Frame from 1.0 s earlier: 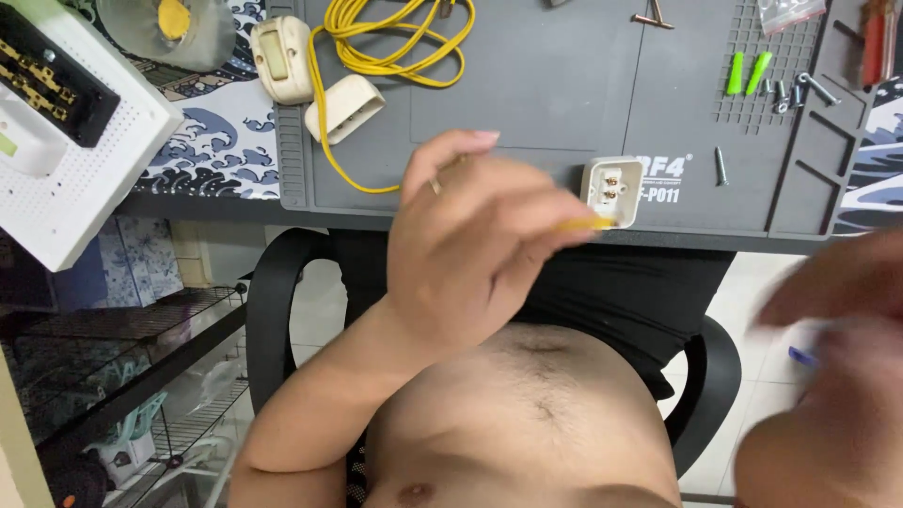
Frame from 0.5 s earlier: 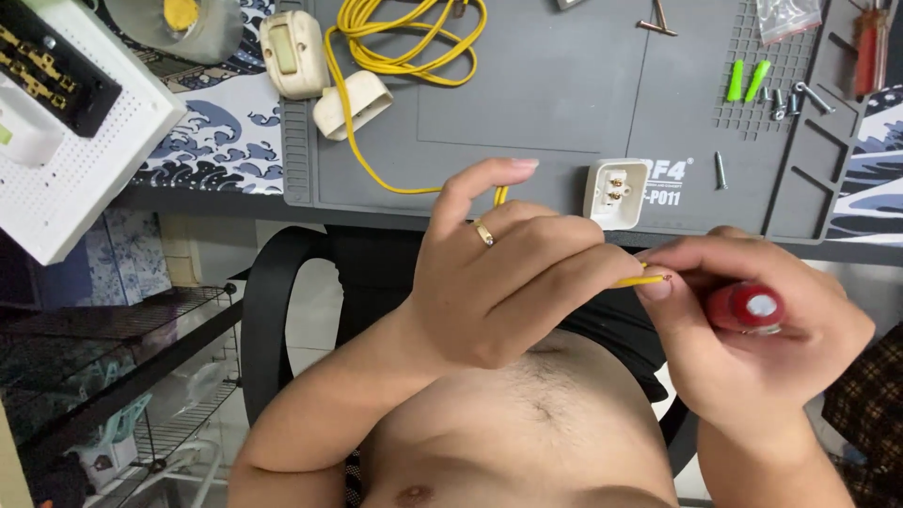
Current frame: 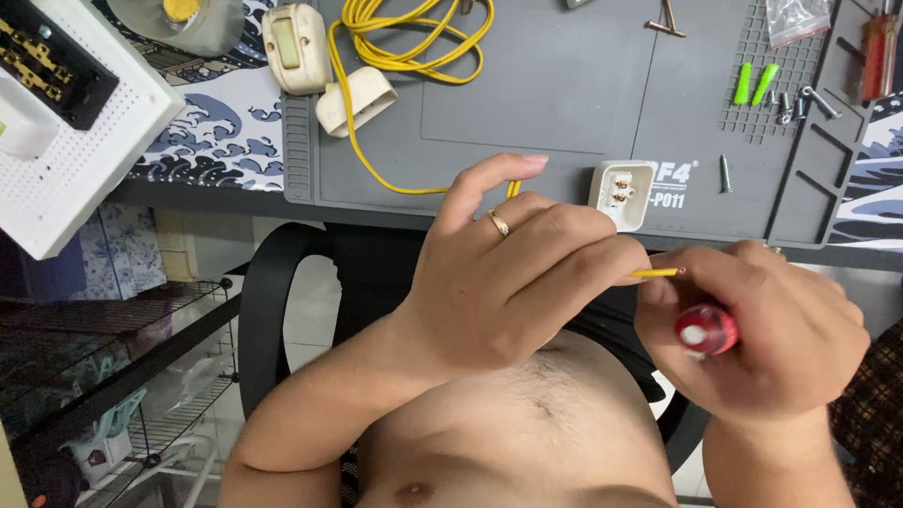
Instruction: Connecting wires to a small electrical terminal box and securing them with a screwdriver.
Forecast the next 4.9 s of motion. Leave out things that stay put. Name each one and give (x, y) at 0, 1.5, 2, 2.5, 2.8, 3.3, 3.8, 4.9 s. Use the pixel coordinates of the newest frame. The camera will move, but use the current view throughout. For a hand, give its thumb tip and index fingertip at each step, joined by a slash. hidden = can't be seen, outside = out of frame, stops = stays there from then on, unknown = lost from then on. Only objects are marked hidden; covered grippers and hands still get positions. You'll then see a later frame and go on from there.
yellow electrical wire: (655, 274) (651, 283) (669, 305) (653, 307) (660, 316) (647, 317) (653, 310) (627, 305)
red-handled tester screwdriver with silver cap: (705, 329) (712, 386) (780, 305) (756, 390) (784, 359) (752, 427) (761, 403) (676, 365)
left hand: (608, 246)/(621, 254) (636, 285)/(622, 282) (602, 254)/(634, 287) (641, 280)/(639, 292) (604, 268)/(629, 297) (631, 311)/(635, 308) (647, 298)/(652, 290) (613, 275)/(569, 302)
right hand: (672, 257)/(672, 266) (688, 303)/(688, 292) (669, 299)/(675, 293) (681, 291)/(686, 291) (666, 307)/(670, 305) (669, 340)/(700, 302) (689, 312)/(687, 290) (710, 294)/(657, 290)

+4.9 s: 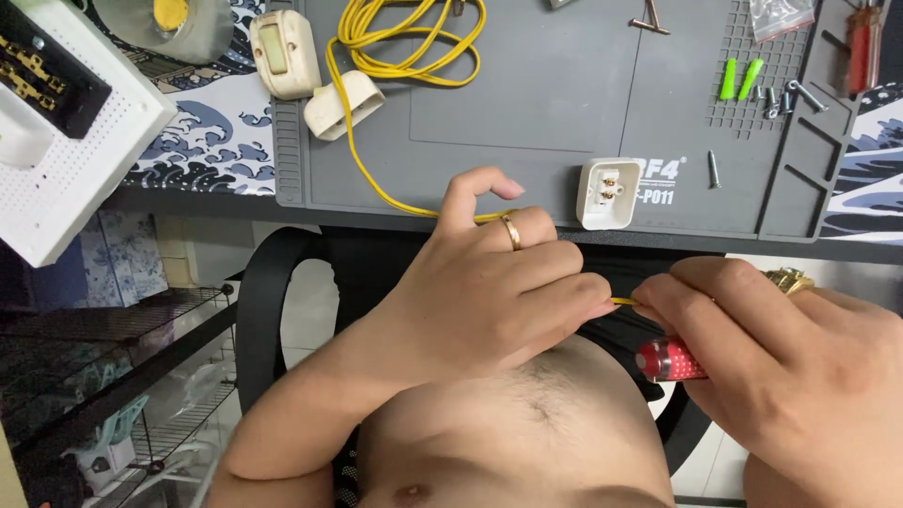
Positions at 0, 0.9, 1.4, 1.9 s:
yellow electrical wire: (621, 301) (607, 291) (607, 288) (628, 294)
red-handled tester screwdriver with silver cap: (672, 360) (651, 353) (640, 347) (809, 350)
left hand: (606, 271)/(563, 298) (599, 270)/(575, 285) (600, 274)/(575, 285) (606, 279)/(608, 284)
right hand: (704, 289)/(651, 285) (645, 330)/(626, 285) (660, 294)/(631, 281) (704, 286)/(702, 283)

